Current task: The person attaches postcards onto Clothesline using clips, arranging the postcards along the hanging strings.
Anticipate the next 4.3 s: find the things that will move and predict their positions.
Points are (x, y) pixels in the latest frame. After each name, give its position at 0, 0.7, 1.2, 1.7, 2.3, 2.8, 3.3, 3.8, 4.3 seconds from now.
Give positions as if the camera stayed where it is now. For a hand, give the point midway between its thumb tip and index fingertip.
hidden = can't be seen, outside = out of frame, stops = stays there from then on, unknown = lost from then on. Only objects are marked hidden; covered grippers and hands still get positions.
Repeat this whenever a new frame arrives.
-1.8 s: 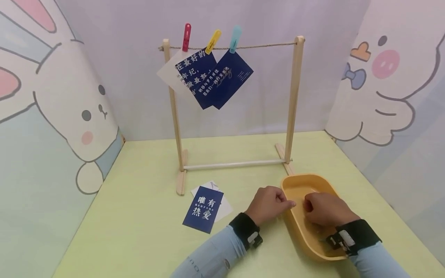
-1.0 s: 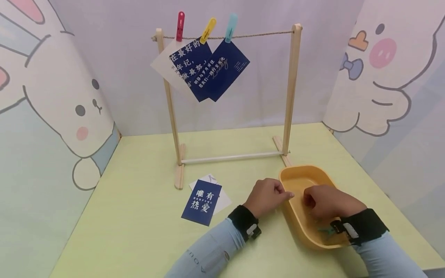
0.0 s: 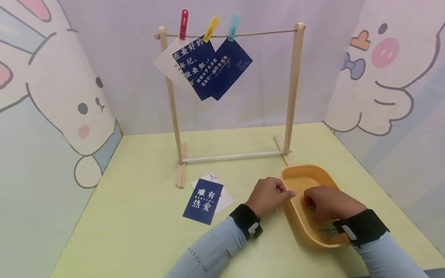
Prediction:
left hand: (291, 195) (292, 195) (292, 195) (291, 192) (241, 186) (207, 191) (202, 200) stops
right hand: (316, 211) (316, 208) (314, 206) (315, 204) (316, 203) (316, 205) (318, 204) (318, 204) (317, 199)

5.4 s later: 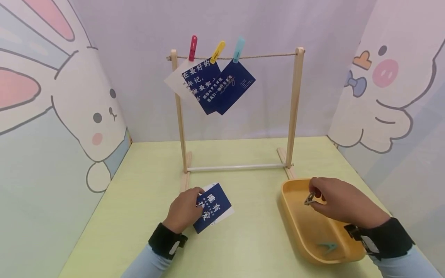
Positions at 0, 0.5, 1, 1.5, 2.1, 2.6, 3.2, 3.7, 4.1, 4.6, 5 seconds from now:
navy postcard with four large white characters (唯有热爱): (211, 207) (216, 202) (218, 193) (220, 179) (231, 160) (236, 148) (241, 134) (245, 124) (247, 115) (249, 99) (249, 93)
gray clothespin: (310, 198) (311, 194) (306, 191) (303, 183) (297, 163) (294, 154) (289, 136) (289, 124) (286, 115) (285, 103) (284, 91)
left hand: (206, 199) (211, 200) (215, 193) (215, 186) (223, 168) (226, 157) (230, 146) (232, 137) (234, 129) (237, 116) (238, 109)
right hand: (313, 201) (314, 196) (310, 194) (307, 185) (303, 170) (302, 159) (295, 141) (296, 128) (293, 119) (293, 108) (293, 93)

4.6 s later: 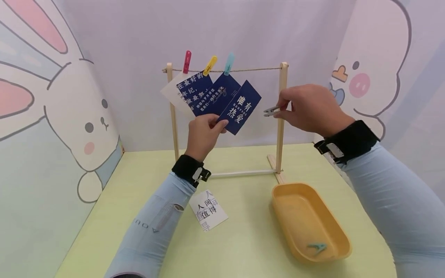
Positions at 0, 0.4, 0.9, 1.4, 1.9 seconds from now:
navy postcard with four large white characters (唯有热爱): (240, 107) (240, 102) (239, 99) stops
gray clothespin: (272, 111) (271, 100) (268, 89) (259, 78) (255, 66)
left hand: (229, 123) (229, 116) (230, 114) stops
right hand: (279, 115) (279, 102) (275, 91) (266, 78) (262, 65)

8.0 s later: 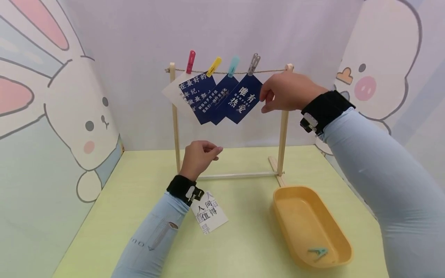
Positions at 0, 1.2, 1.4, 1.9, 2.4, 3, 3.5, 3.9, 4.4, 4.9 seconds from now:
left hand: (223, 149) (220, 173) (219, 176) (234, 187) (251, 194) (266, 200) (275, 204) (280, 199) (283, 206) (283, 205)
right hand: (264, 110) (267, 156) (269, 165) (277, 179) (286, 195) (295, 216) (303, 232) (305, 235) (304, 233) (310, 241)

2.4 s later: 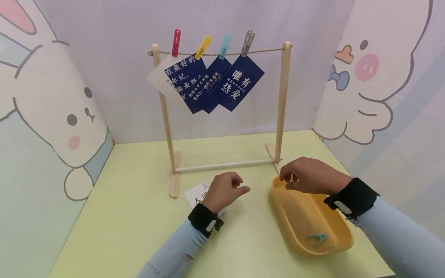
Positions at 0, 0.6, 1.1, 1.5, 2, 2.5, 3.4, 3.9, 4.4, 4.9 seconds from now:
teal clothespin: (318, 238) (318, 238) (318, 238) (318, 238) (318, 238) (315, 237) (311, 236) (301, 216) (295, 214) (291, 210)
left hand: (249, 186) (264, 192) (274, 194) (279, 190) (282, 196) stops
right hand: (285, 186) (294, 207) (303, 222) (305, 225) (304, 223) (310, 231) (315, 234) (304, 221) (299, 217) (292, 211)

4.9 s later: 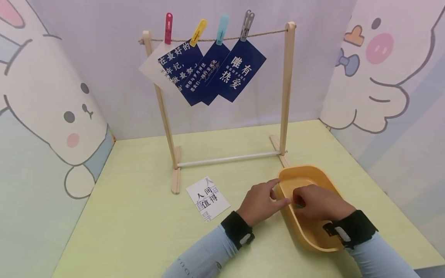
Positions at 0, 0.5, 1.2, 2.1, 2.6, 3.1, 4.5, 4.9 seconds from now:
teal clothespin: (297, 205) (300, 191) (301, 190) (300, 193) (300, 191) (299, 186) (288, 179) (286, 178)
left hand: (287, 189) (287, 189) (287, 189) (287, 191) (288, 190) (285, 187) (204, 193) (202, 195)
right hand: (298, 206) (299, 192) (299, 192) (298, 194) (297, 190) (296, 185) (288, 180) (286, 179)

